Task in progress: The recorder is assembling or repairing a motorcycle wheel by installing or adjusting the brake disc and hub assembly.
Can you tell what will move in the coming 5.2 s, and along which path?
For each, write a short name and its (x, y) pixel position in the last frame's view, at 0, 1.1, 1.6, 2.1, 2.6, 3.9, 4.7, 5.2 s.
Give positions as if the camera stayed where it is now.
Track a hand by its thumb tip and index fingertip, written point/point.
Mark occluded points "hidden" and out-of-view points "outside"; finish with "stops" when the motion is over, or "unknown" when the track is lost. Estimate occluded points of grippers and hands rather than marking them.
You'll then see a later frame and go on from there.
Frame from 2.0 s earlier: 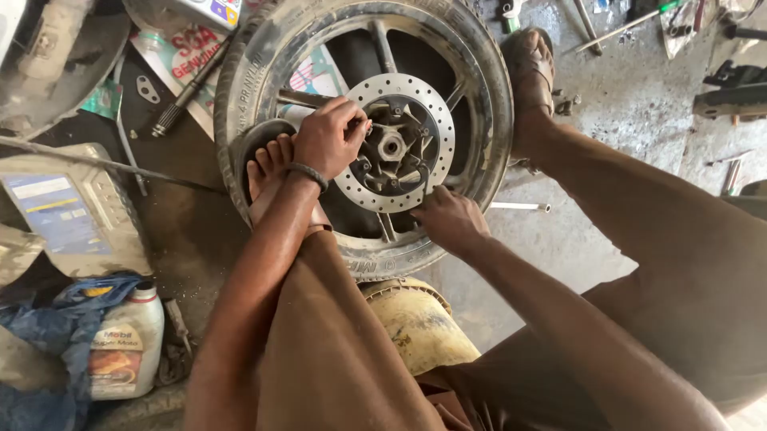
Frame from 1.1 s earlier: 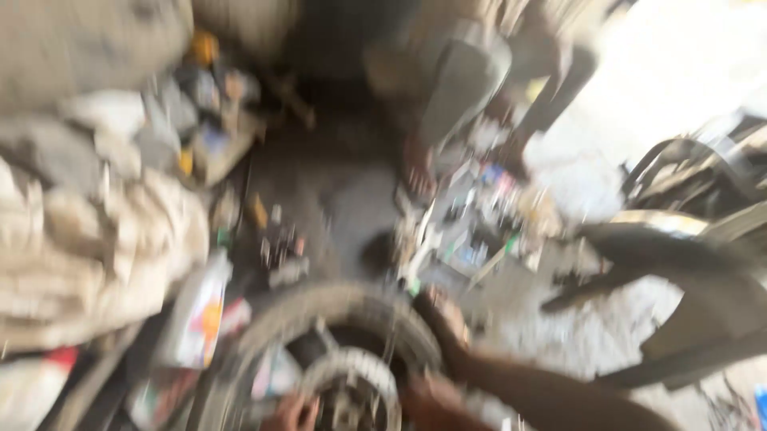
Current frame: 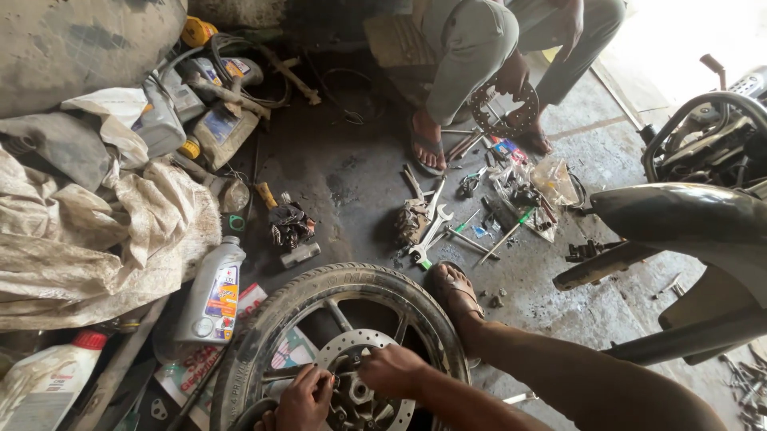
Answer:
metal Allen key: hidden hidden (398, 408) (356, 372) (397, 407) (397, 389) (351, 376) hidden
left hand: (329, 380)/(326, 380) (331, 358)/(329, 366) (329, 375)/(327, 374) stops
right hand: (376, 387)/(374, 381) (388, 375)/(394, 365) outside (383, 377)/(369, 370) outside (399, 412)/(392, 352) (396, 401)/(383, 394) (396, 408)/(385, 397)

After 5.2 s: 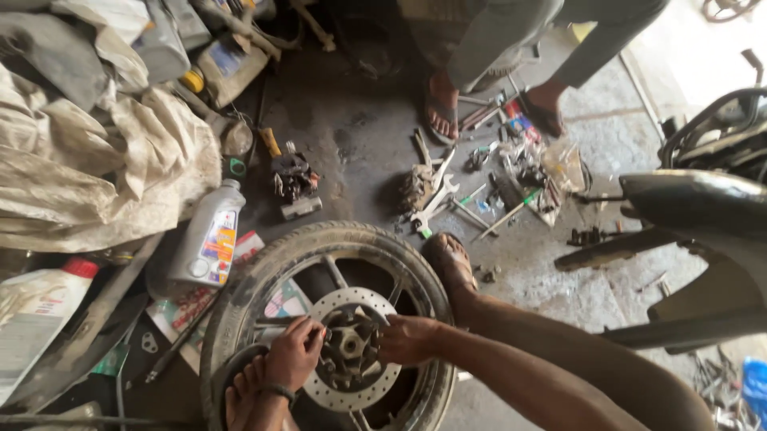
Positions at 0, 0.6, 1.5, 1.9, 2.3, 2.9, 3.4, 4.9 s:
metal Allen key: hidden hidden (379, 338) (371, 346) hidden hidden hidden (283, 347)
left hand: (320, 332)/(317, 332) (319, 332)/(316, 332) (317, 329)/(313, 330) (314, 329)/(311, 329) (316, 334)/(313, 326) (322, 343)/(315, 333) (316, 351)/(320, 332) (265, 324)/(272, 324)
right hand: (384, 363)/(375, 353) (380, 358)/(377, 351) (381, 374)/(381, 370) (382, 353)/(374, 360) (347, 331)/(354, 338) (345, 353)/(331, 339) (338, 374)/(329, 339) (305, 358)/(305, 354)

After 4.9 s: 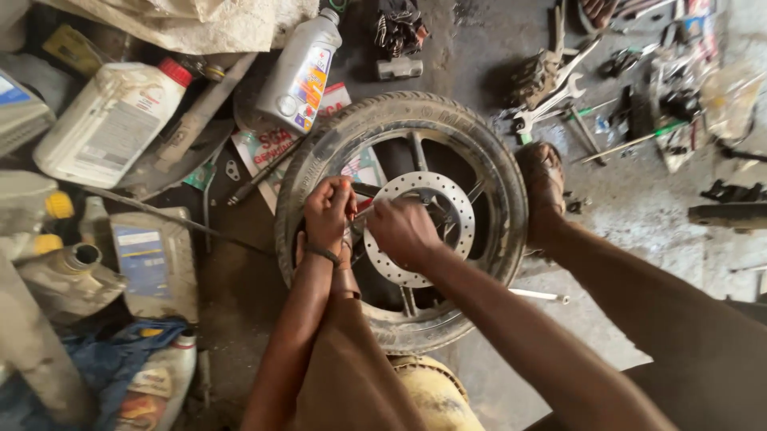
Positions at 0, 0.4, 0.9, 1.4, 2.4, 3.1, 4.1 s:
metal Allen key: (362, 212) (403, 201) hidden hidden hidden hidden hidden
left hand: (351, 185)/(356, 187) (346, 184)/(353, 185) (266, 262)/(279, 249) (307, 254)/(315, 244) (409, 213)/(406, 208) (413, 218)/(412, 215) (417, 220)/(409, 218)
right hand: (379, 229)/(380, 225) (400, 178)/(399, 173) (334, 221)/(334, 216) (348, 219)/(346, 216) (420, 215)/(417, 205) (428, 230)/(432, 223) (426, 232)/(422, 205)

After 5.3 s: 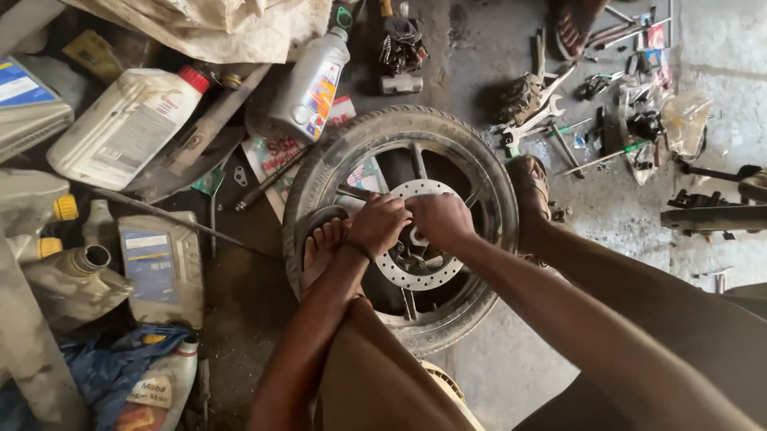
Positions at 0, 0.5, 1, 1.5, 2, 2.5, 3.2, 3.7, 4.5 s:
metal Allen key: hidden (414, 227) (412, 221) (410, 216) (408, 209) (412, 225) hidden hidden hidden
right hand: (420, 228)/(418, 216) (422, 244)/(424, 244) (434, 242)/(423, 230) (422, 223)/(422, 215) (416, 227)/(421, 217) (429, 236)/(433, 229) (430, 238)/(431, 231) (420, 248)/(419, 238) (421, 246)/(427, 233)

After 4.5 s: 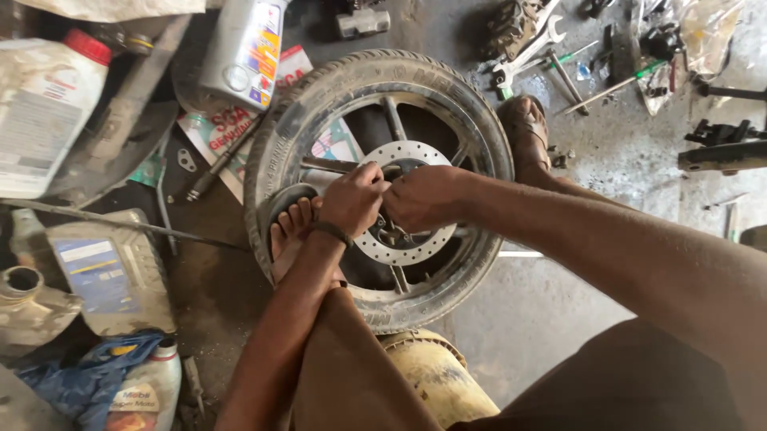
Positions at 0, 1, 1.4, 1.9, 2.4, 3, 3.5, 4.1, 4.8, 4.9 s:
metal Allen key: hidden hidden (391, 187) hidden hidden (388, 196) (421, 178) (380, 185) stops
left hand: (378, 194)/(385, 189) (376, 193)/(381, 188) (379, 194)/(381, 189) (377, 195)/(382, 191) (379, 199)/(379, 195) (380, 195)/(377, 188) (383, 190)/(375, 188) (366, 167)/(363, 153) stops
right hand: (407, 211)/(412, 196) (391, 199)/(378, 174) (391, 198)/(414, 212) (414, 207)/(400, 197) (410, 202)/(403, 191) (416, 199)/(411, 204) (448, 173)/(453, 177) (389, 186)/(388, 182) (392, 196)/(390, 189) (391, 196)/(388, 187)

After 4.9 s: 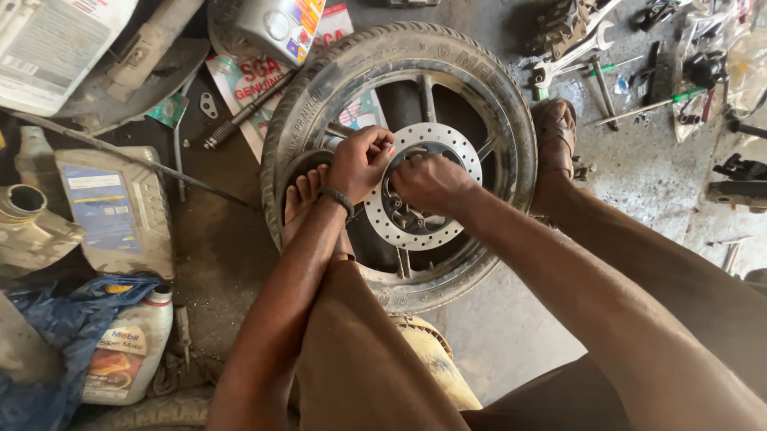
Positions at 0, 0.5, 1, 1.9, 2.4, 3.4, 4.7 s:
metal Allen key: (403, 170) (403, 171) (412, 168) (411, 145) (396, 174) hidden (459, 193)
left hand: (392, 149)/(391, 138) (389, 145)/(388, 138) (401, 171)/(406, 167) (352, 122)/(354, 122) (356, 128)/(360, 126) (345, 130)/(344, 127) (399, 177)/(394, 118)
right hand: (411, 182)/(408, 173) (424, 186)/(418, 170) (435, 196)/(418, 162) (418, 124)/(420, 123) (378, 202)/(386, 198) (397, 136)/(387, 124) (461, 200)/(462, 193)

